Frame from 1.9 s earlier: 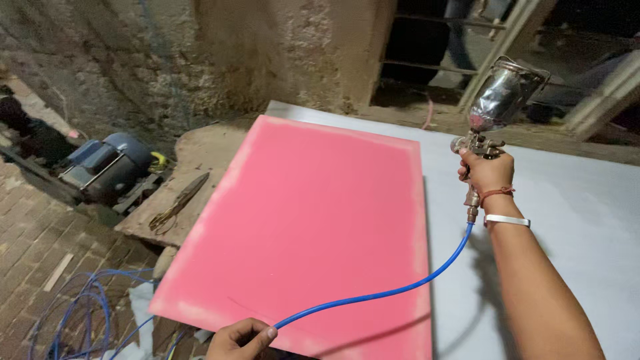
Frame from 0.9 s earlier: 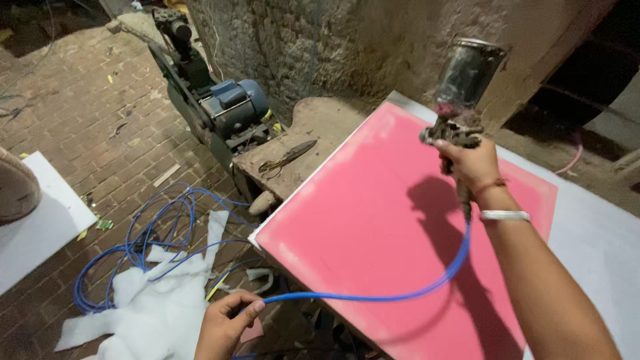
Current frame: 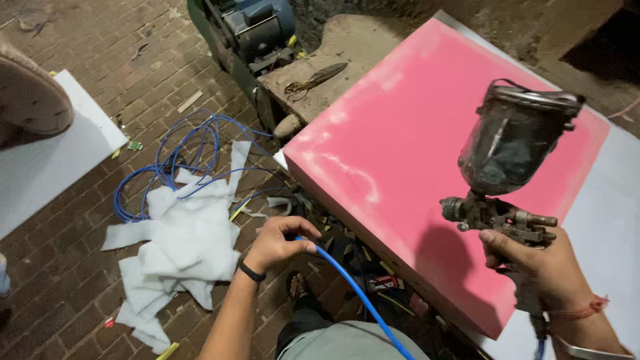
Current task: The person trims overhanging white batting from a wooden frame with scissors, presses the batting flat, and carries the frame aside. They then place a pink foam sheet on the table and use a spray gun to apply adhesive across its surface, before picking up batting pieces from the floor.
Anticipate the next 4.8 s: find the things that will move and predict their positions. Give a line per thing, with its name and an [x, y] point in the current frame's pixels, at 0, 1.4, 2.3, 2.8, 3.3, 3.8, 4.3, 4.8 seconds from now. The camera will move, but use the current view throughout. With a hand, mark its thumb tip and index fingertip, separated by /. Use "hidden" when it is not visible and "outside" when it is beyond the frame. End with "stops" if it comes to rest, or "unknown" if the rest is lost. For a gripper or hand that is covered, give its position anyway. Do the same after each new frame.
metal spray gun with cup: [500, 195] [574, 198] [581, 97] [618, 106] [636, 75] outside outside outside
blue air hose: [368, 305] [388, 300] [430, 277] [442, 279] [431, 246] [457, 332] [483, 311] outside
left hand: [310, 247]/[313, 236] [342, 241]/[344, 231] [308, 207]/[307, 201] [324, 209]/[322, 203] [316, 197]/[314, 193] [360, 236]/[358, 226] [363, 233]/[360, 228] [384, 253]/[379, 246]
right hand: [483, 225]/[484, 224] [534, 247]/[534, 247] [536, 133]/[538, 134] [571, 141]/[577, 140] [578, 104]/[579, 111] [604, 228]/[605, 238] outside outside

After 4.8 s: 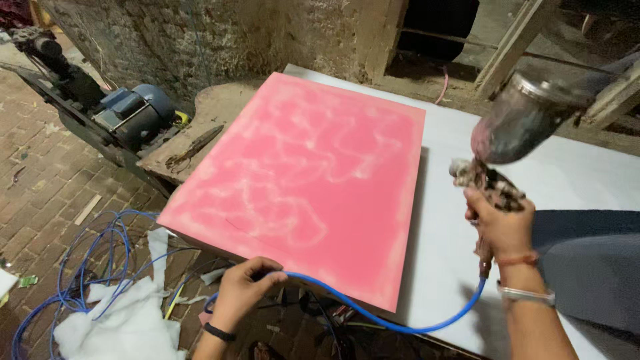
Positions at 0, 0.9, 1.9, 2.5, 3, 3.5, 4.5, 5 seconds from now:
metal spray gun with cup: [498, 162] [501, 164] [474, 313] [508, 312] [506, 252] [484, 148] [320, 144] [348, 145]
blue air hose: [395, 327] [405, 337] outside outside outside [370, 312] [287, 350] [266, 351]
left hand: [281, 275]/[277, 270] [275, 289]/[272, 283] [244, 333]/[246, 315] [255, 325]/[258, 308] [260, 310]/[260, 296] [249, 292]/[247, 283] [172, 309]/[170, 299] [163, 314]/[164, 307]
right hand: [469, 194]/[472, 199] [470, 194]/[472, 196] [443, 347]/[449, 351] [464, 341]/[469, 340] [469, 278]/[475, 279] [456, 174]/[461, 177] [315, 180]/[316, 180] [330, 179]/[333, 179]

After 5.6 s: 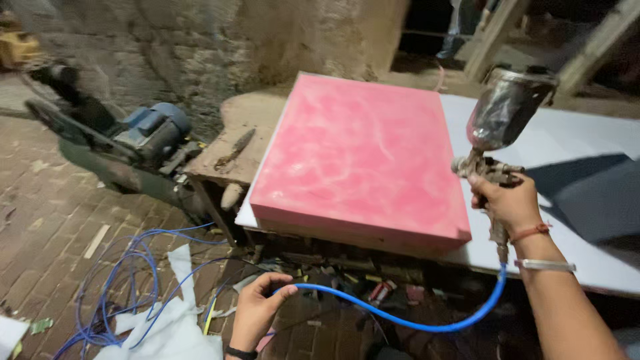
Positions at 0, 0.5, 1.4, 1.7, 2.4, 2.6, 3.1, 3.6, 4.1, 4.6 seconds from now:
metal spray gun with cup: [490, 150] [522, 171] [528, 98] [588, 132] [520, 102] [499, 106] [482, 109] [492, 99] [492, 99] hidden
blue air hose: [410, 324] [426, 342] [420, 265] [464, 296] [524, 213] [516, 202] [505, 182] [283, 245] [131, 289] [131, 289]
left hand: [293, 289]/[290, 281] [314, 287]/[311, 278] [308, 285]/[306, 281] [348, 296]/[347, 292] [533, 173]/[513, 153] [482, 174]/[450, 158] [459, 204]/[438, 179] [470, 194]/[440, 176] [477, 151]/[477, 162] [364, 330]/[375, 288]
right hand: [471, 178]/[475, 178] [494, 198]/[497, 205] [497, 118]/[500, 121] [554, 151]/[551, 149] [506, 120]/[503, 122] [488, 125]/[487, 126] [474, 126]/[471, 128] [496, 122]/[502, 123] [537, 119]/[494, 122] [436, 222]/[396, 240]

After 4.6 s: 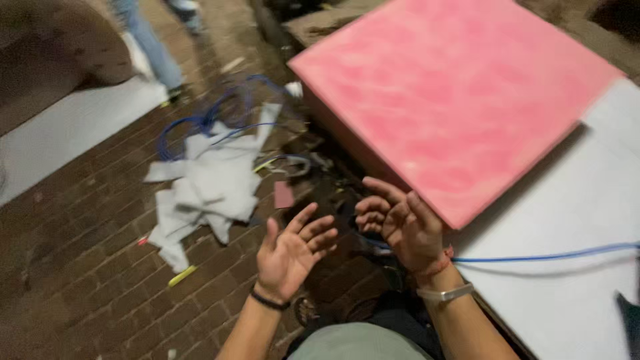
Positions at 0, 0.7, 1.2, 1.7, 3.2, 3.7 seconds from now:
large white batting piece: [215, 175] [215, 175] [215, 175] [217, 178] [156, 180] [157, 203]
left hand: [268, 216]/[315, 205] [48, 317]/[94, 277] [43, 250]/[79, 231] [163, 262]/[184, 257] [119, 188]/[121, 170] [87, 215]/[103, 195]
right hand: [409, 191]/[365, 181] [194, 200]/[191, 204] [180, 214]/[187, 206] [174, 218]/[183, 208] [163, 184]/[172, 150] [150, 182]/[146, 173]

